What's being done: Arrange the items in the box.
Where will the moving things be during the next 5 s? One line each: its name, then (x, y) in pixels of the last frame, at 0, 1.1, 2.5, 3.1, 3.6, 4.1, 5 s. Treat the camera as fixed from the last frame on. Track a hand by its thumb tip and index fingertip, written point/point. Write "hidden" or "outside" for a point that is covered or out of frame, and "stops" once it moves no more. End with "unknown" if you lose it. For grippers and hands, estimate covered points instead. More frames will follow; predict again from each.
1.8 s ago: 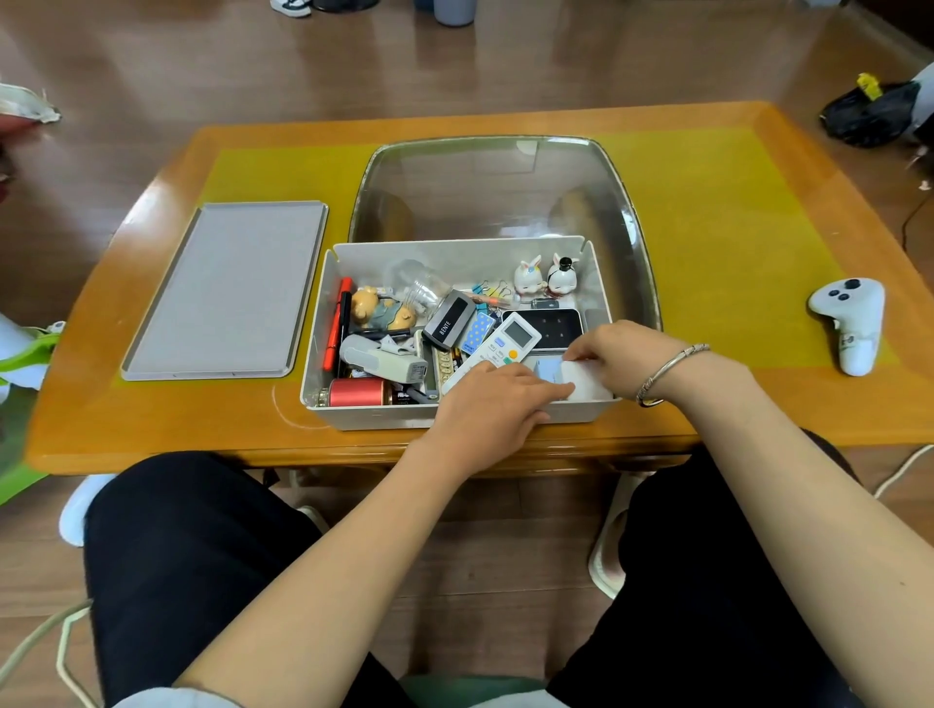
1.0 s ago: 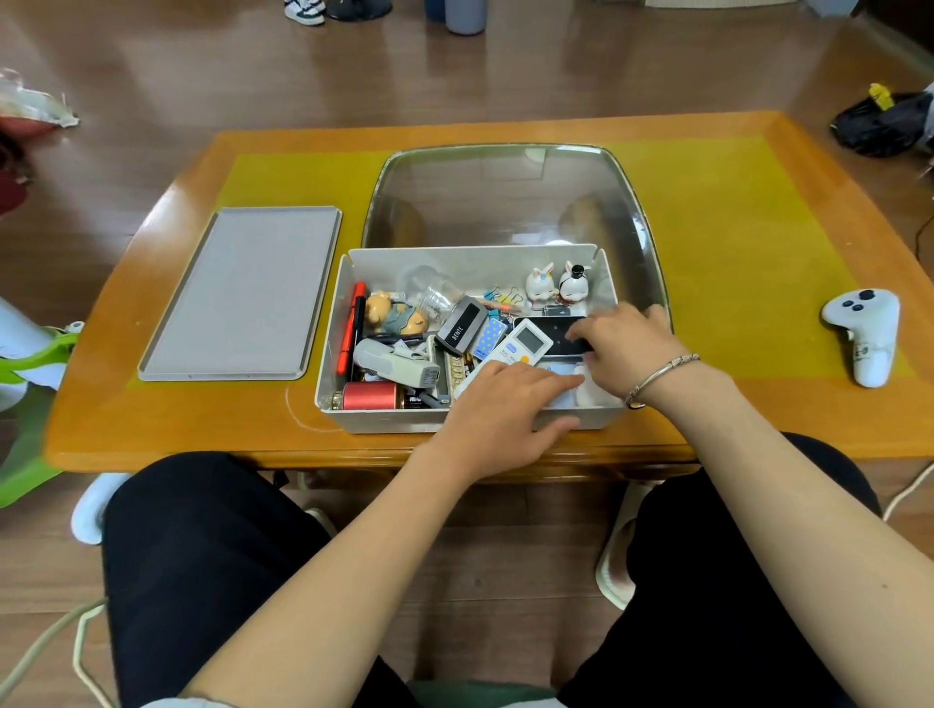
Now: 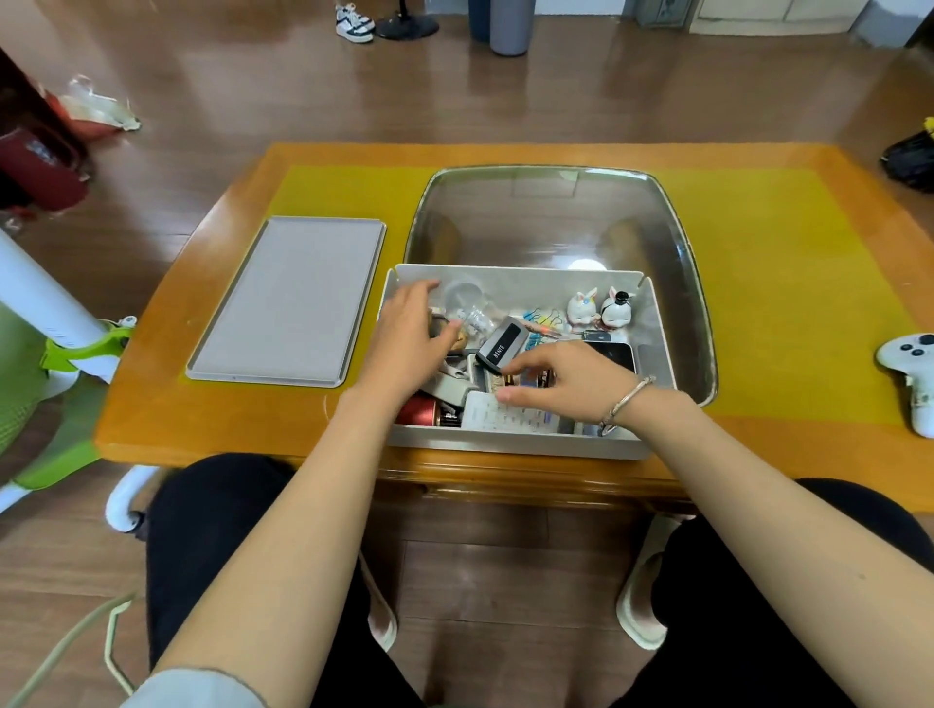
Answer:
black and gray pocket device: (502, 345) (502, 345) (523, 372) (549, 404) stops
clear plastic jar: (466, 304) (451, 292) (367, 315) (386, 322) (370, 315) (387, 321) hidden
slim pink pen-like tool: (531, 326) (531, 326) (496, 388) stops
orange and blue animal figurine: (435, 328) (435, 328) (435, 328) (435, 328) (435, 328) (433, 324) (496, 282)
left hand: (460, 319)/(438, 280) (462, 296)/(439, 273) (371, 335)/(352, 290) (385, 348)/(380, 295) (372, 335)/(354, 287) (388, 345)/(376, 294) (484, 289)/(470, 271)
right hand: (493, 390)/(495, 367) (567, 332)/(561, 322) (498, 392)/(483, 374) (522, 360)/(505, 360) (422, 381)/(426, 369) (428, 343)/(452, 326) (496, 312)/(512, 292)

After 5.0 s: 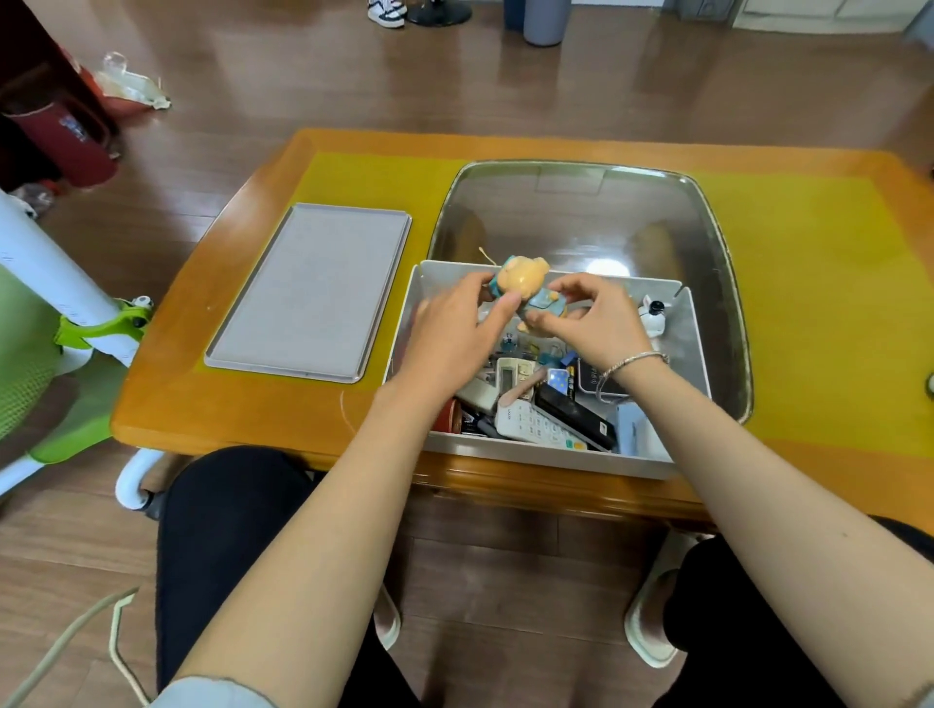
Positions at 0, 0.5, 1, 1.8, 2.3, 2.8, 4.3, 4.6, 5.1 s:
slim pink pen-like tool: (520, 388) (520, 388) (520, 388) (520, 388) (520, 388) (520, 388) (531, 398) (520, 394) (565, 392)
orange and blue animal figurine: (527, 285) (531, 289) (579, 308) (623, 283) (615, 291) (551, 313) (562, 330) stops
left hand: (516, 293)/(501, 272) (537, 315)/(525, 285) (579, 314)/(575, 305) (528, 337)/(527, 332) (509, 338)/(530, 330) (492, 339)/(501, 329) (520, 328)/(535, 303) (531, 325)/(540, 302) (537, 328)/(546, 303)
right hand: (525, 317)/(543, 296) (572, 323)/(567, 251) (578, 339)/(580, 286) (609, 310)/(642, 276) (601, 320)/(636, 289) (557, 335)/(575, 300) (559, 378)/(516, 382) (570, 399)/(532, 384) (601, 391)/(601, 384)

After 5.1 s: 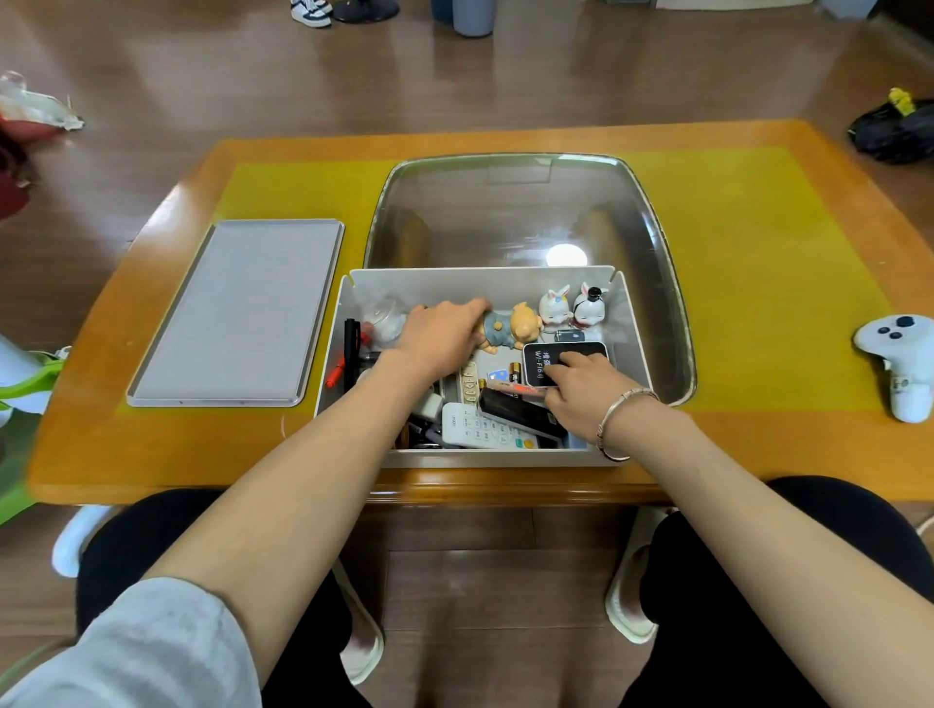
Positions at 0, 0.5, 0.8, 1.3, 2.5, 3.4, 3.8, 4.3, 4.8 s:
slim pink pen-like tool: (515, 388) (515, 388) (518, 389) (495, 352) hidden hidden hidden (455, 365) (455, 365)
gray folding mini fan: (429, 404) (429, 404) (429, 404) (429, 404) (522, 368) (507, 386) (499, 396) stops
red bottle with gold cap: (385, 431) (385, 431) (385, 431) (385, 431) (385, 431) (392, 418) (484, 334) (507, 340) (507, 341)
black pen: hidden hidden hidden hidden (340, 415) (340, 415) (340, 415) (384, 414) (380, 420)
left hand: (479, 327)/(486, 300) (474, 329)/(480, 299) (472, 339)/(474, 313) (366, 359)/(368, 327) (326, 386)/(332, 339) (322, 375)/(322, 343) (331, 378)/(316, 342) (381, 382)/(408, 367) (401, 390)/(403, 369)
right hand: (546, 385)/(547, 377) (541, 389)/(543, 366) (533, 389)/(529, 382) (500, 351)/(504, 334) (540, 360)/(534, 348) (389, 435)/(381, 386) (476, 362)/(489, 306) (488, 354)/(503, 311) (486, 356)/(502, 312)

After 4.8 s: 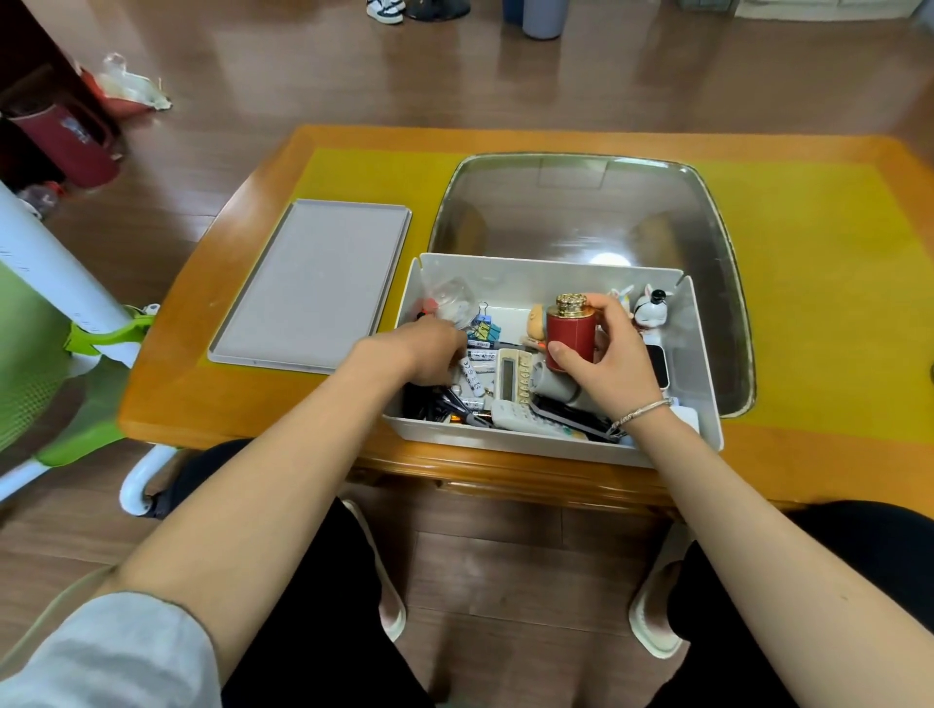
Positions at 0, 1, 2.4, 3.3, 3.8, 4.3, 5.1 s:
red bottle with gold cap: (571, 333) (595, 314) (600, 310) (551, 272) (492, 309) (508, 312) (507, 309)
small white pack with green and pink label: hidden hidden (500, 333) (468, 298) (449, 273) (455, 291) (464, 289)
left hand: (458, 372)/(460, 353) (513, 299)/(492, 307) (502, 295)/(483, 313) (473, 282)/(457, 292) (434, 268)/(435, 250) (445, 277)/(455, 260) (453, 269)/(457, 267)
right hand: (548, 345)/(568, 304) (571, 322)/(603, 278) (580, 317)/(620, 270) (540, 271)/(572, 242) (497, 329)/(488, 289) (518, 324)/(494, 285) (500, 288)/(502, 255)

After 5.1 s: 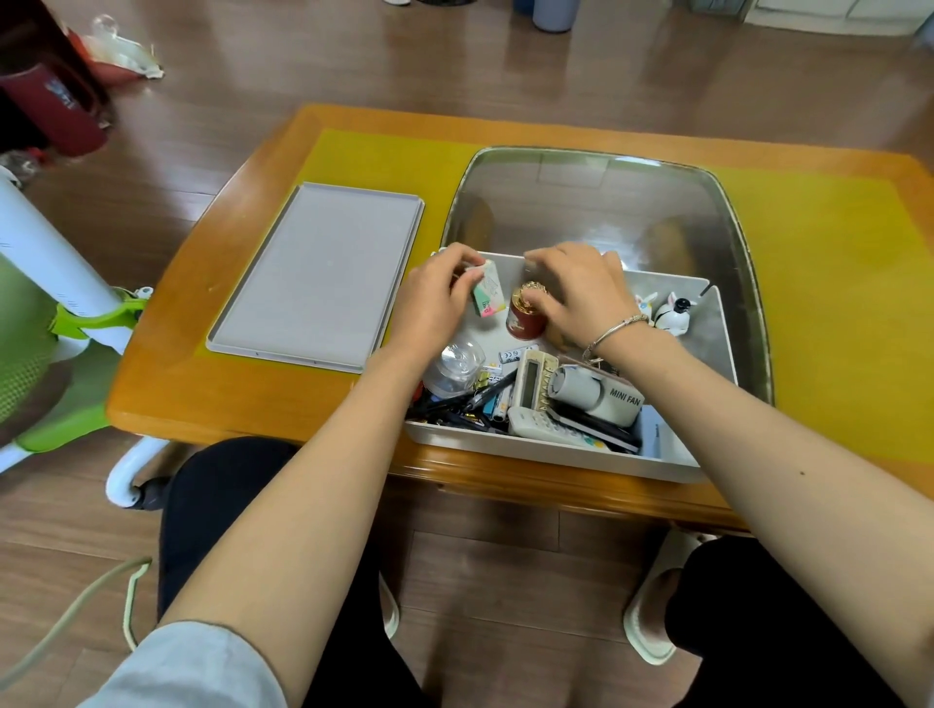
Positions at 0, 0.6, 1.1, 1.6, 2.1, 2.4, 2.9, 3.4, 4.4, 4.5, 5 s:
clear plastic jar: (454, 368) (454, 368) (454, 368) (454, 368) (454, 368) (454, 368) (454, 368) (454, 368) (506, 332) (519, 339) (553, 342)
clear round jar lid: hidden hidden hidden hidden hidden hidden hidden hidden (511, 308) (525, 314) (556, 315)
small white pack with green and pink label: (487, 289) (503, 293) (492, 303) (487, 308) stops
left hand: (475, 267)/(479, 265) (510, 328)/(504, 263) (496, 324)/(488, 279) (504, 309)/(494, 314) (522, 348)/(502, 349) (530, 352)/(504, 342) (534, 360)/(506, 343) (460, 281)/(463, 277) (509, 359)/(496, 307) (525, 364)/(510, 303) (570, 383)/(517, 282)
right hand: (523, 289)/(526, 254) (510, 277)/(512, 281) (515, 291)/(527, 271) (528, 305)/(528, 282) (522, 317)/(525, 285) (533, 315)/(523, 286) (531, 315)/(521, 286) (543, 318)/(533, 293) (513, 330)/(523, 284) (520, 338)/(523, 293) (550, 335)/(544, 304)

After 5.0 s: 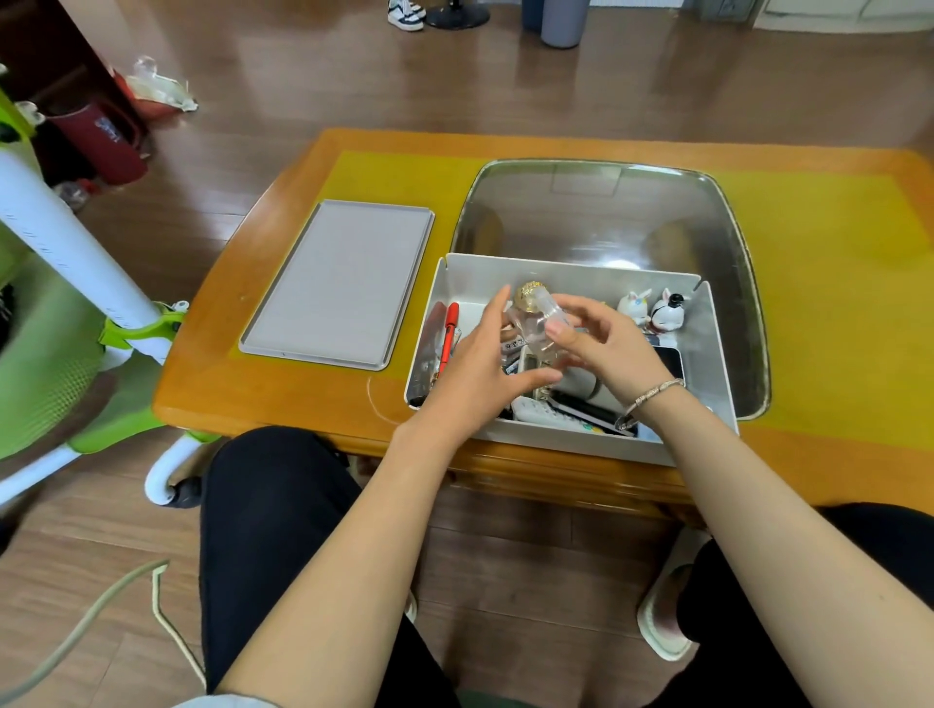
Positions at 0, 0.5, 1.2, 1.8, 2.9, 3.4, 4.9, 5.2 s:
clear plastic jar: (539, 327) (554, 353) (540, 339) (471, 316) (410, 321) (420, 320) (481, 351) (396, 319)
clear round jar lid: (550, 309) (558, 342) (552, 331) (586, 325) (563, 328) (563, 328) hidden hidden
gray folding mini fan: (582, 384) (582, 384) (582, 384) (582, 384) (595, 357) (629, 350) (656, 371) (656, 371)
blue binder clip: hidden hidden hidden hidden hidden hidden (491, 337) (409, 328)
left hand: (563, 370)/(514, 281) (569, 383)/(553, 305) (568, 355)/(543, 311) (496, 321)/(467, 302) (443, 333)/(395, 294) (448, 339)/(403, 293) (501, 377)/(469, 318) (432, 332)/(378, 297)
right hand: (544, 327)/(541, 301) (551, 305)/(546, 348) (555, 301)/(535, 320) (566, 343)/(584, 306) (577, 365)/(585, 328) (603, 352)/(604, 318) (501, 328)/(494, 321) (495, 319)/(492, 310)

